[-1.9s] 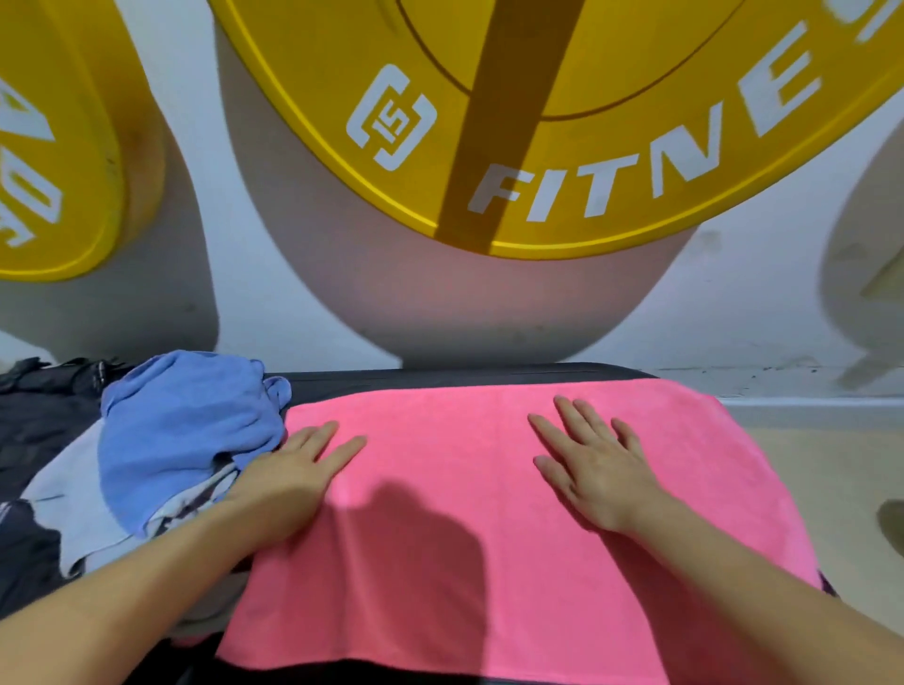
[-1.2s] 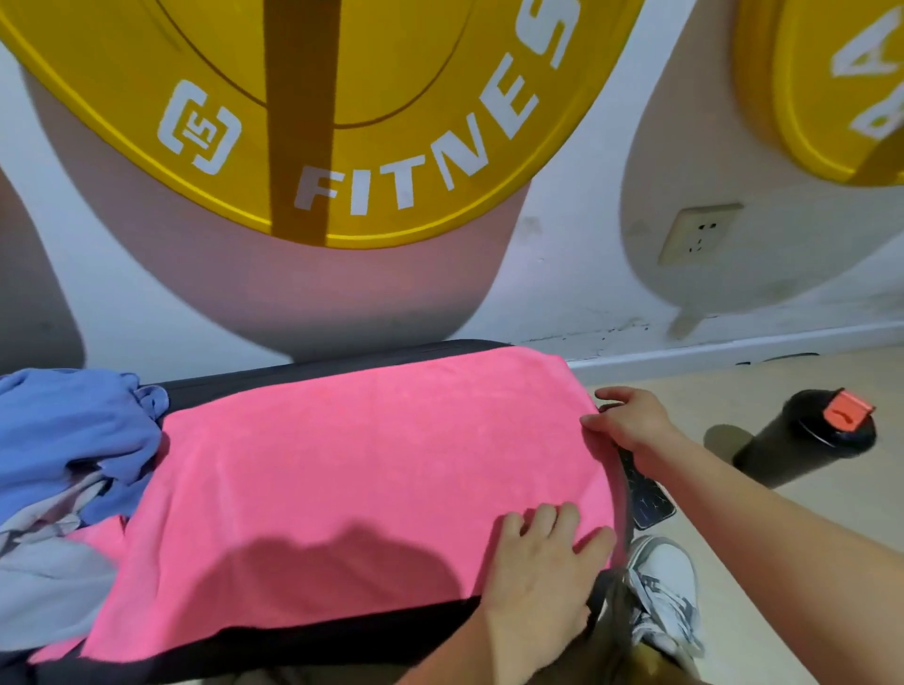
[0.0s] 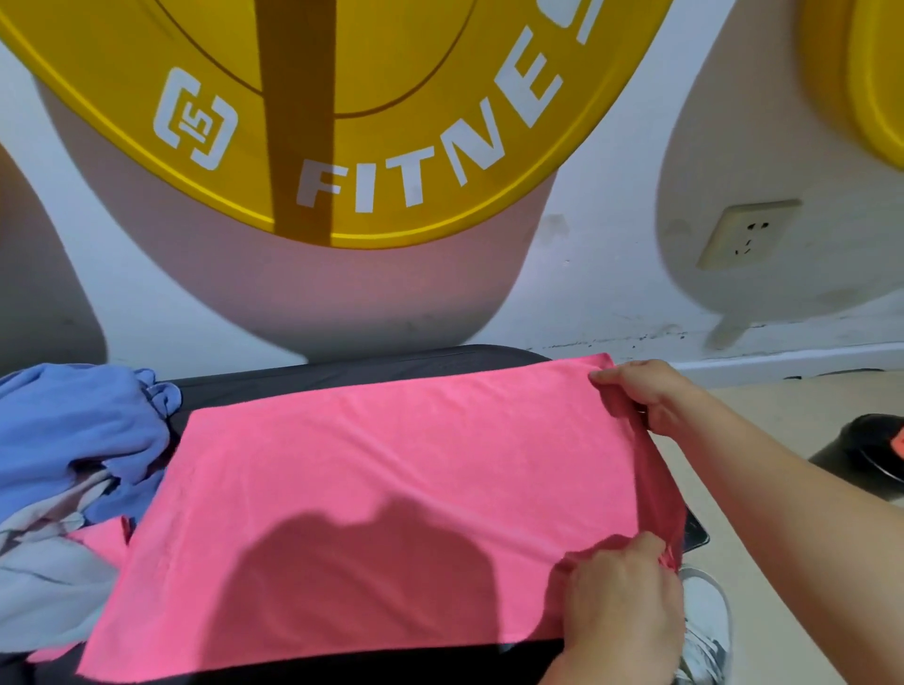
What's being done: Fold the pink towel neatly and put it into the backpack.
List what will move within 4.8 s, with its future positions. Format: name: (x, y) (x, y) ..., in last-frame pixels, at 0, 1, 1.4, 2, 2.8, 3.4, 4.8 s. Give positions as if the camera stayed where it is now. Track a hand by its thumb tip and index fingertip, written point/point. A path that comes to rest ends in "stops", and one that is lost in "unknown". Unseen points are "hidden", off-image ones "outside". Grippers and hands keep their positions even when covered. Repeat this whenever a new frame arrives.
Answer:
pink towel: (403, 516) (389, 535) (345, 547) (272, 553) (275, 534) outside (391, 548)
left hand: (658, 554)/(655, 544) (545, 625)/(574, 594) (349, 620)/(370, 615) (138, 669)/(154, 664) (163, 644)/(144, 660) outside (267, 442)/(265, 449)
right hand: (586, 384)/(601, 383) (541, 333)/(535, 335) (412, 348)/(402, 354) (224, 417)/(230, 417) (237, 414)/(235, 416) (303, 327)/(295, 322) (480, 406)/(498, 432)

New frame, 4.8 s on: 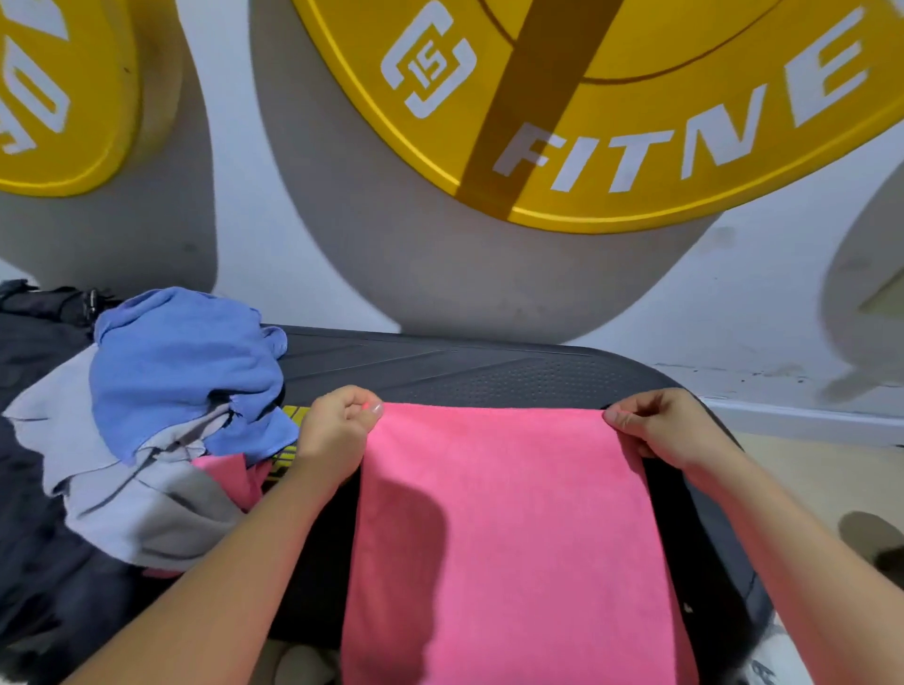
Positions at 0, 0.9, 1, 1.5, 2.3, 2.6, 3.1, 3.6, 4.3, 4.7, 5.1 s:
pink towel: (511, 544) (494, 500) (494, 500) (497, 513) (498, 519) (496, 521) (499, 568) (506, 616) (490, 526) (490, 498) (492, 486)
left hand: (378, 407)/(381, 414) (367, 443)/(370, 445) (367, 497)/(363, 501) (346, 594)/(339, 630) (339, 659)/(354, 597) (335, 610)/(348, 603) (327, 664)/(340, 665) outside (341, 469)/(352, 485) (355, 427)/(358, 433) (357, 420)/(350, 431)
right hand: (606, 414)/(625, 446) (616, 421)/(622, 425) (626, 486)/(640, 504) (644, 622)/(673, 661) (651, 615)/(696, 625) (639, 674)/(635, 641) (690, 681)/outside outside (657, 460)/(644, 458) (630, 430)/(629, 442) (626, 423)/(628, 433)

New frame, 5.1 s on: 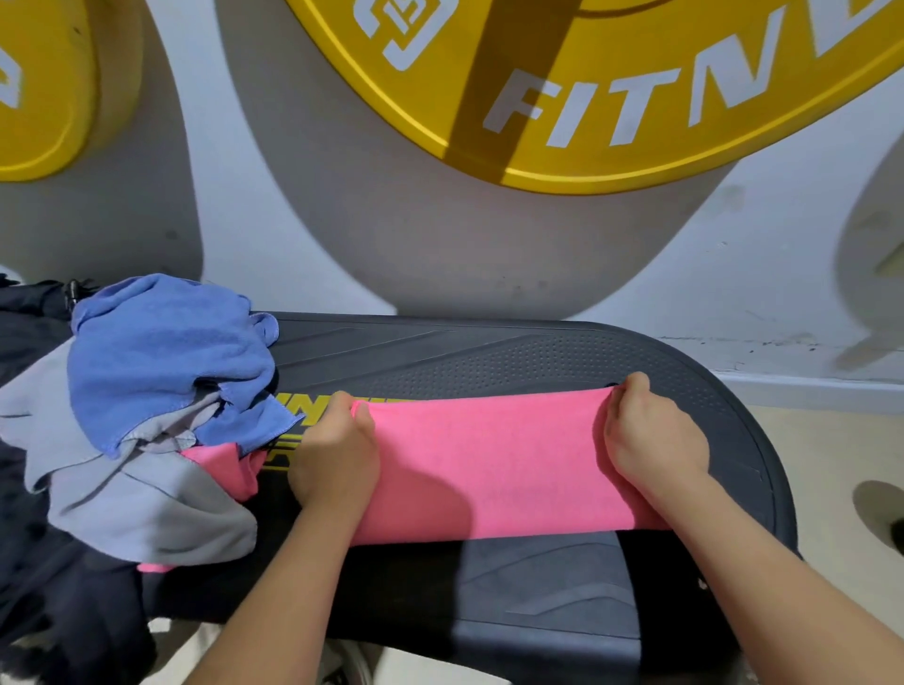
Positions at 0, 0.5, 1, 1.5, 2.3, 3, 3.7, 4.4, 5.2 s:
pink towel: (494, 466) (507, 467) (497, 467) (498, 469) (503, 464) (544, 516) (523, 504) (531, 516) (517, 539)
left hand: (352, 404)/(346, 416) (486, 461)/(482, 429) (460, 471)/(448, 423) (432, 563)/(434, 503) (364, 538)/(407, 482) (447, 623)/(446, 557) (512, 600)/(521, 535) (487, 684)/(498, 630) outside
right hand: (633, 397)/(635, 407) (626, 387)/(632, 402) (516, 471)/(512, 411) (584, 567)/(564, 440) (655, 537)/(615, 497) (533, 314)/(546, 278) (539, 457)/(526, 400) (577, 619)/(582, 558) outside

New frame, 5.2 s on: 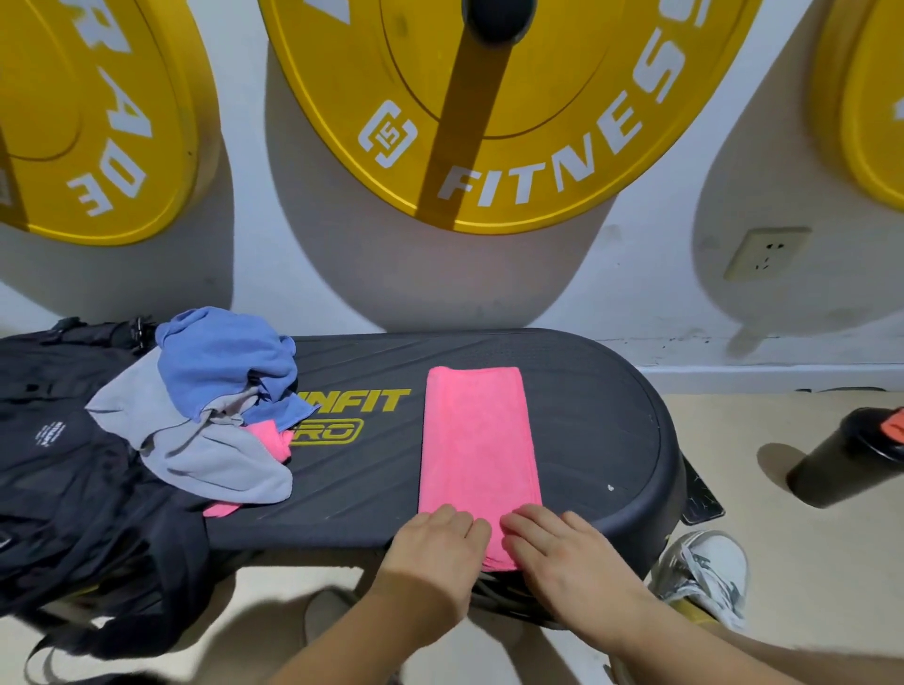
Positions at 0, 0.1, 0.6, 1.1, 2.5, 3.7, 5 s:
pink towel: (479, 462) (483, 473) (501, 492) (506, 451) (518, 466) (506, 463) (482, 415)
left hand: (451, 617)/(470, 569) (460, 608)/(470, 528) (455, 559)/(455, 564) (485, 406)/(470, 433) (529, 424)/(534, 408) (502, 422)/(495, 416) (430, 473)/(453, 471)
right hand: (529, 566)/(516, 555) (529, 578)/(516, 564) (522, 561)/(530, 572) (550, 417)/(556, 434) (549, 407)/(557, 412) (534, 439)/(522, 419) (518, 453)/(527, 457)

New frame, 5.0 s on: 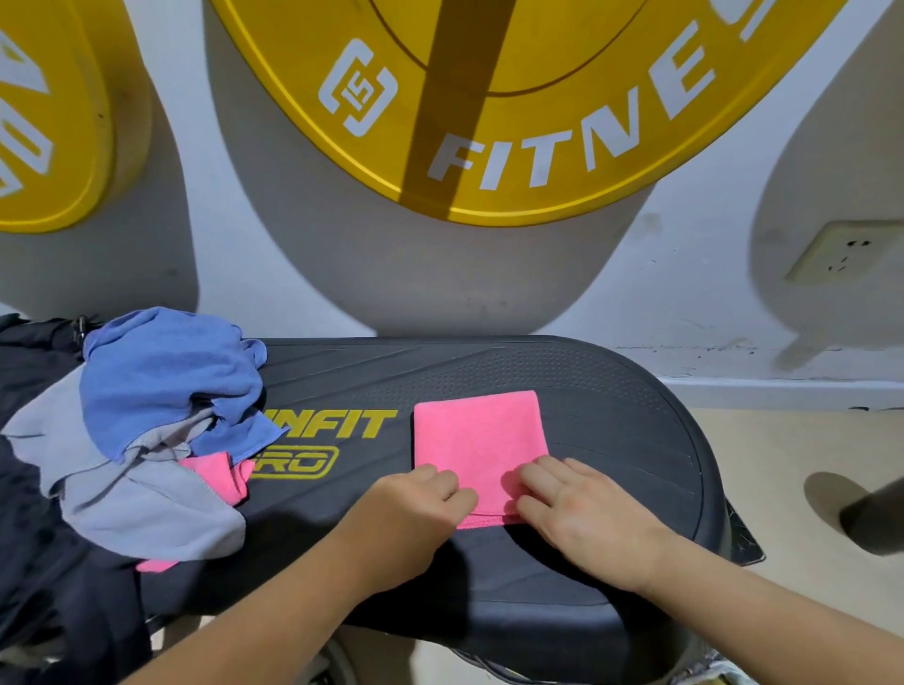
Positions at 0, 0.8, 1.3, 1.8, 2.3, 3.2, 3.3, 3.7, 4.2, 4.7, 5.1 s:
pink towel: (480, 455) (482, 445) (473, 539) (473, 553) (482, 535) (496, 520) (499, 507) (499, 512) outside hidden hidden
left hand: (412, 529)/(442, 526) (446, 481)/(458, 462) (443, 606)/(462, 580) (445, 557)/(443, 551) (442, 503)/(420, 515) (473, 545)/(484, 522) (479, 569)/(483, 532) (497, 498)/(479, 461) outside unknown
right hand: (523, 508)/(534, 512) (485, 536)/(493, 490) (521, 615)/(511, 596) (500, 547)/(502, 538) (498, 501)/(526, 521) (527, 493)/(512, 492) (537, 476)/(517, 486) (521, 480)/(502, 451) outside unknown

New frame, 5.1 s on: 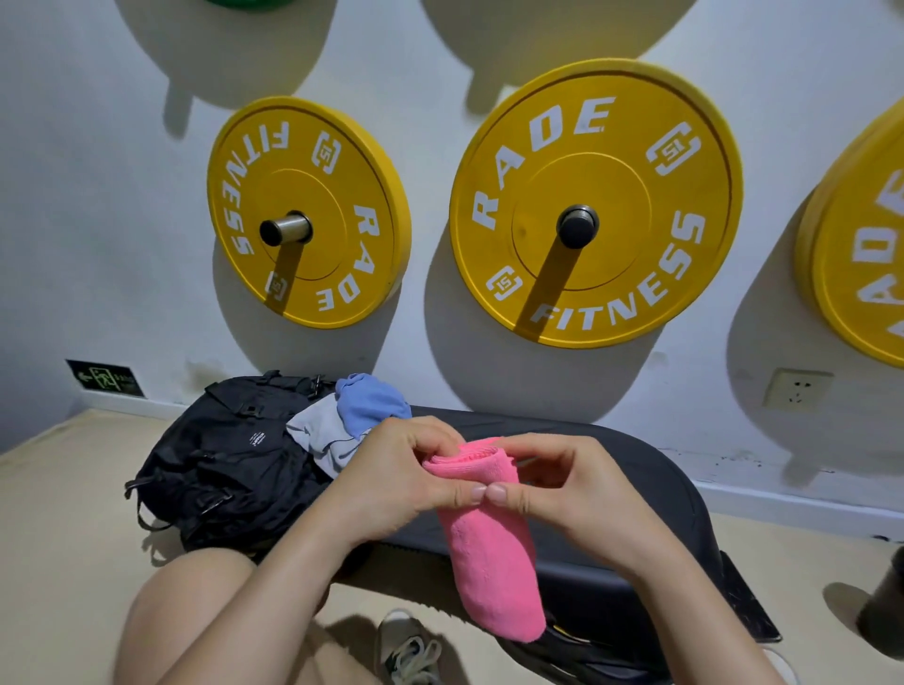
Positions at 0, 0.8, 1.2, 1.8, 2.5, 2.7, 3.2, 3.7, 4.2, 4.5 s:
pink towel: (487, 540) (394, 445) (410, 422) (457, 439) (479, 400) (491, 386) (477, 435) (439, 391) (381, 414) (341, 413)
black backpack: (233, 459) (233, 459) (233, 459) (233, 459) (313, 425) (363, 464) (357, 482) (368, 488) (359, 479) (373, 476)
bunch of blue and gray cloths: (349, 417) (349, 417) (361, 415) (462, 392) stops
left hand: (488, 495)/(469, 480) (342, 403)/(347, 401) (366, 428)/(371, 402) (376, 427)/(369, 409) (419, 348)/(427, 346) (458, 416)/(464, 401) (424, 430)/(409, 425) (338, 362)/(336, 378) (293, 371)/(301, 358) (286, 364)/(279, 323)
right hand: (484, 494)/(470, 451) (398, 432)/(400, 411) (417, 410)/(426, 404) (463, 422)/(468, 416) (483, 390)/(493, 381) (497, 373)/(502, 360) (482, 418)/(487, 409) (438, 372)/(445, 362) (390, 399)/(395, 389) (347, 399)/(357, 400)

